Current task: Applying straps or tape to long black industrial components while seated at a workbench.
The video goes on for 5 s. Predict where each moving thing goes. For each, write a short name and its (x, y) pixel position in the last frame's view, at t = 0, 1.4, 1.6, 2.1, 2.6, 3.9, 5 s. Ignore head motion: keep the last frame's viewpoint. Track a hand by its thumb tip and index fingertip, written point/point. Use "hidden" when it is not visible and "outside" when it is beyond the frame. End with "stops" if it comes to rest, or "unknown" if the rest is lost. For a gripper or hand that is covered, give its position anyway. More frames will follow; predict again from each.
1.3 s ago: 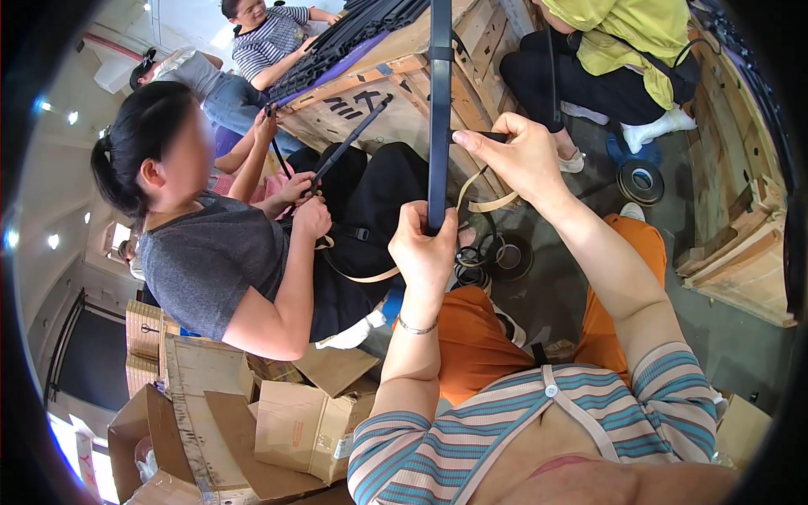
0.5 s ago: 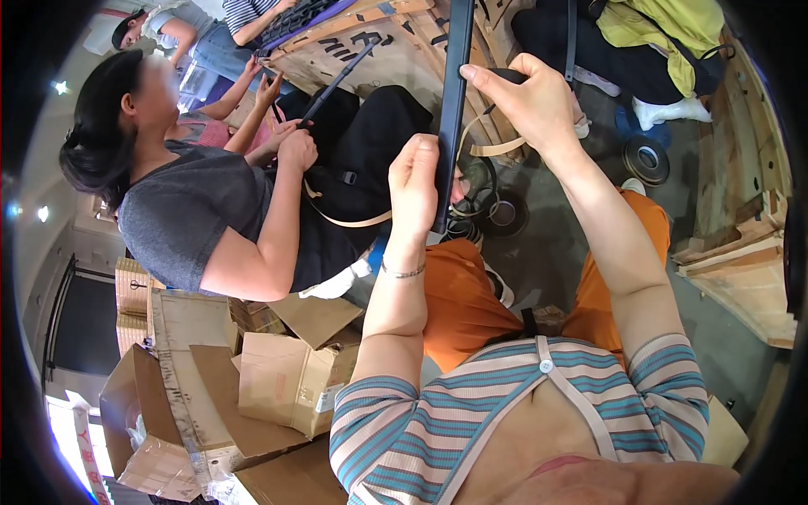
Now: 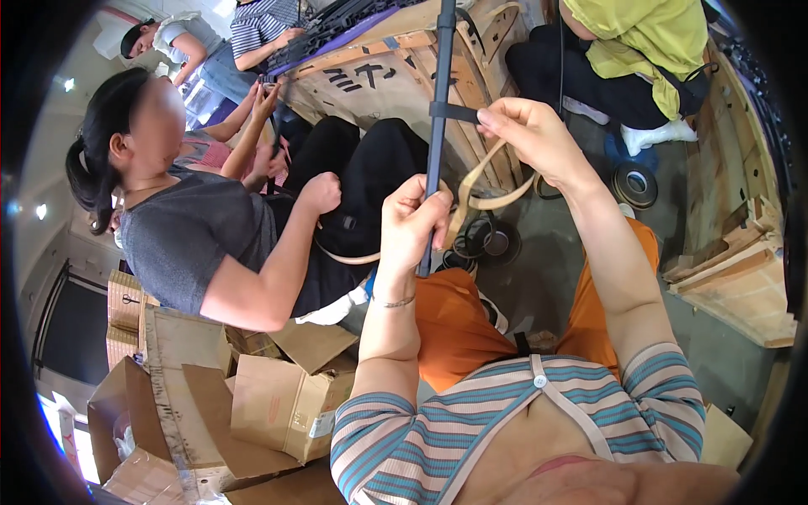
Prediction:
long black wiper-like strip: (439, 107) (522, 179) (503, 161) (495, 193) (483, 184) (494, 116) (526, 123)
black tape with tan paper backing: (495, 145) (512, 254) (503, 212) (503, 202) (490, 198) (502, 192) (522, 193)
left hand: (446, 192)/(444, 201) (432, 248)/(424, 233) (417, 242)/(407, 225) (424, 246)/(416, 235) (425, 234)/(420, 224) (451, 218)/(438, 212) (474, 253)/(495, 265)
right hand: (479, 115)/(485, 132) (529, 245)/(530, 241) (505, 216)/(499, 181) (498, 178)/(489, 162) (501, 178)/(495, 174) (492, 166)/(501, 172) (518, 147)/(488, 157)

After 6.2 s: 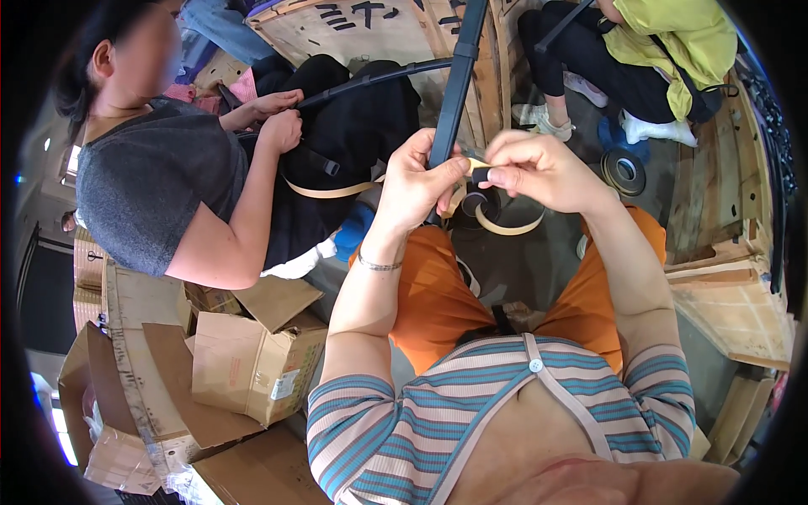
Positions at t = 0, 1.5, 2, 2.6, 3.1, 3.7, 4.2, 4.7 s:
long black wiper-like strip: (462, 69) (483, 76) (481, 75) (478, 47) (452, 43) (511, 62) (507, 32) (523, 41)
black tape with tan paper backing: (480, 174) (490, 156) (487, 158) (484, 163) (485, 141) (497, 168) (479, 121) (504, 161)
left hand: (464, 159)/(456, 152) (447, 147)/(476, 132) (447, 148)/(476, 133) (445, 142)/(470, 141) (430, 147)/(462, 109) (462, 160)/(470, 149) (428, 114)/(418, 117) (440, 105)/(454, 132)
right hand: (493, 173)/(492, 177) (490, 130)/(487, 148) (488, 134)/(482, 151) (475, 126)/(471, 143) (494, 139)/(503, 160) (497, 84)/(502, 92) (477, 133)/(502, 81) (504, 107)/(488, 127)

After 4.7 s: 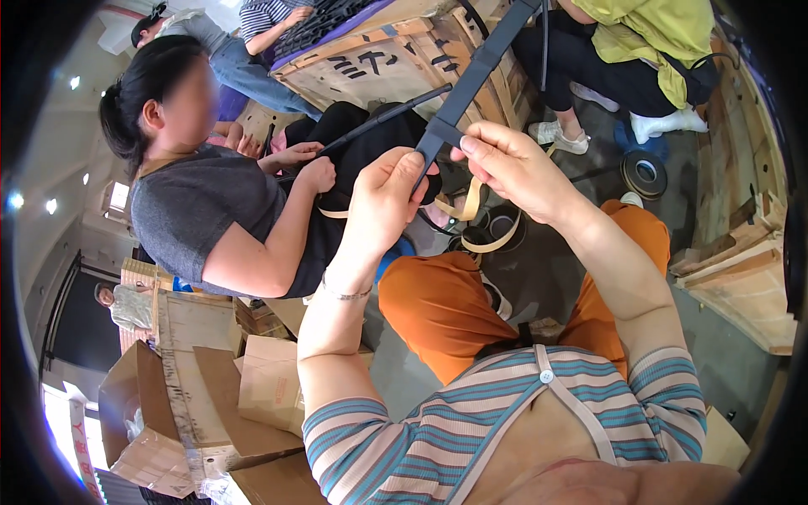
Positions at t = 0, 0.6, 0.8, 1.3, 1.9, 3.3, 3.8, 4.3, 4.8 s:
long black wiper-like strip: (476, 76) (459, 74) (449, 78) (434, 83) (422, 88) (402, 116) (340, 6) (324, 6) outside
black tape with tan paper backing: (475, 189) (476, 191) (476, 200) (485, 191) (473, 196) (454, 210) (494, 163) (498, 160) (501, 163)
left hand: (414, 150)/(434, 170) (426, 161)/(429, 196) (419, 176)/(419, 206) (426, 189)/(425, 217) (413, 215)/(420, 237) (405, 250)/(422, 263) (396, 55)/(392, 71) outside/(374, 2) outside
right hand: (465, 142)/(458, 161) (466, 145)/(477, 175) (454, 155)/(466, 178) (460, 165)/(469, 175) (461, 175)/(459, 178) (440, 168)/(401, 155) (493, 137)/(485, 135) (498, 154)/(490, 146) (504, 156)/(493, 147)

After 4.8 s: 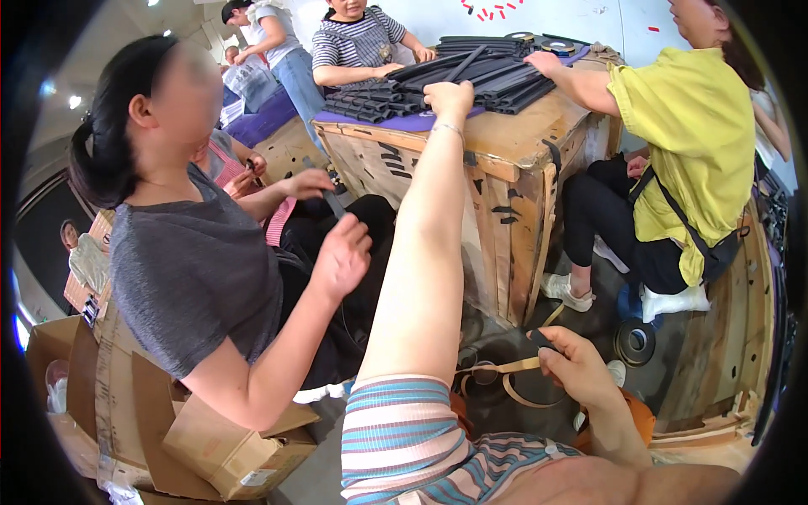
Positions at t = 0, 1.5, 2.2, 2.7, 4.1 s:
long black wiper-like strip: hidden hidden hidden (711, 269) (570, 320)
black tape with tan paper backing: (535, 356) (588, 334) (653, 319) (700, 304) (600, 296)
left hand: (468, 88)/(442, 92) (730, 298)/(727, 298) (759, 377)/(756, 376) (570, 390)/(571, 384) (556, 329)/(547, 326)
right hand: (542, 351)/(533, 337) (592, 346)/(588, 344) (562, 320)/(577, 297) (707, 313)/(696, 312) (608, 303)/(592, 300)

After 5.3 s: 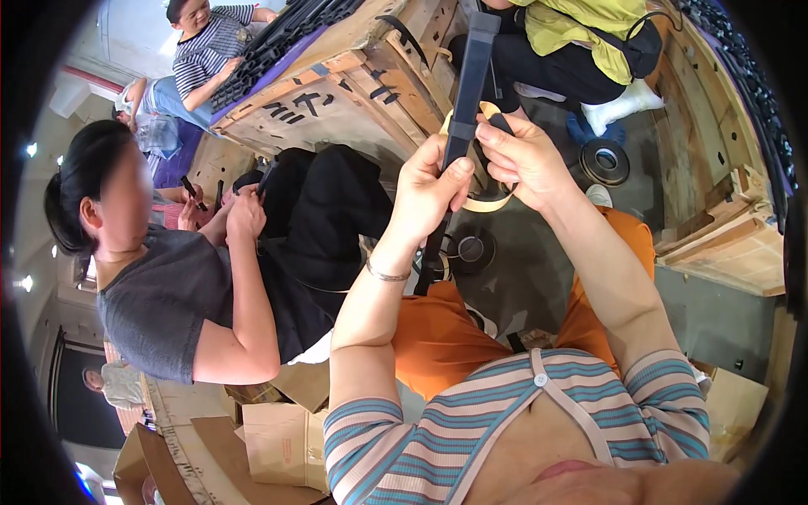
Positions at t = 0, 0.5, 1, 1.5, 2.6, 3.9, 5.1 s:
long black wiper-like strip: (454, 151) (452, 158) (445, 149) (460, 134) (447, 141) (410, 154) (405, 174)
black tape with tan paper backing: (492, 120) (496, 118) (483, 117) (496, 114) (490, 112) (498, 122) (454, 176)
left hand: (468, 157)/(463, 160) (477, 154)/(469, 158) (423, 141)/(447, 167) (464, 137)/(479, 143) (463, 142)/(449, 139) (426, 156)/(420, 160) (424, 188)/(435, 191)
right hand: (481, 126)/(472, 127) (485, 125)/(484, 127) (472, 126)/(460, 124) (476, 120)/(472, 113) (473, 119)/(474, 121) (487, 135)/(484, 144) (459, 159)/(462, 157)

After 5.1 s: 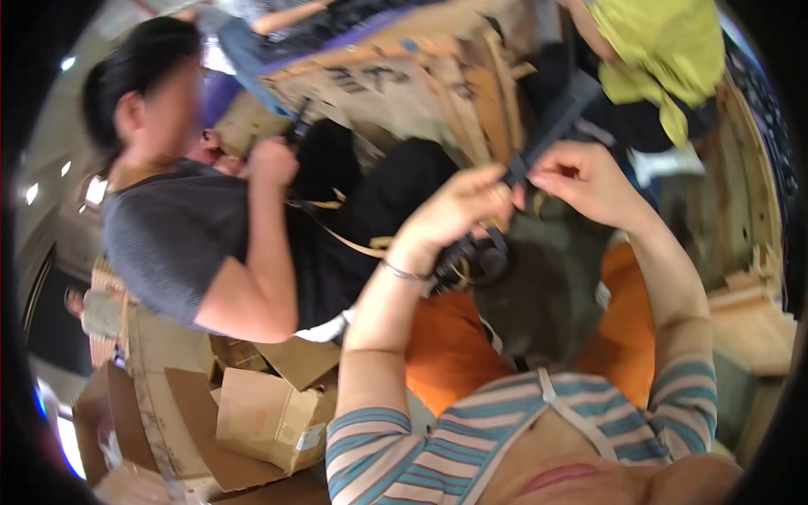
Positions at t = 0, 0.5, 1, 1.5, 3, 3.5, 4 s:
long black wiper-like strip: (511, 177) (529, 200) (533, 244) (520, 237) (483, 186) (460, 167) (474, 163)
black tape with tan paper backing: (537, 192) (560, 207) (561, 213) (540, 193) (535, 173) (528, 146) (523, 128)
left hand: (513, 194)/(518, 201) (534, 210)/(526, 221) (539, 252)/(530, 241) (533, 248)/(523, 237) (501, 186)/(492, 186) (476, 170)/(468, 177) (490, 168)/(481, 175)
right hand: (547, 177)/(548, 176) (563, 194)/(563, 184) (568, 189)/(567, 179) (563, 199)/(556, 201) (540, 182)/(520, 157) (534, 152)/(544, 168) (531, 131)/(533, 145)

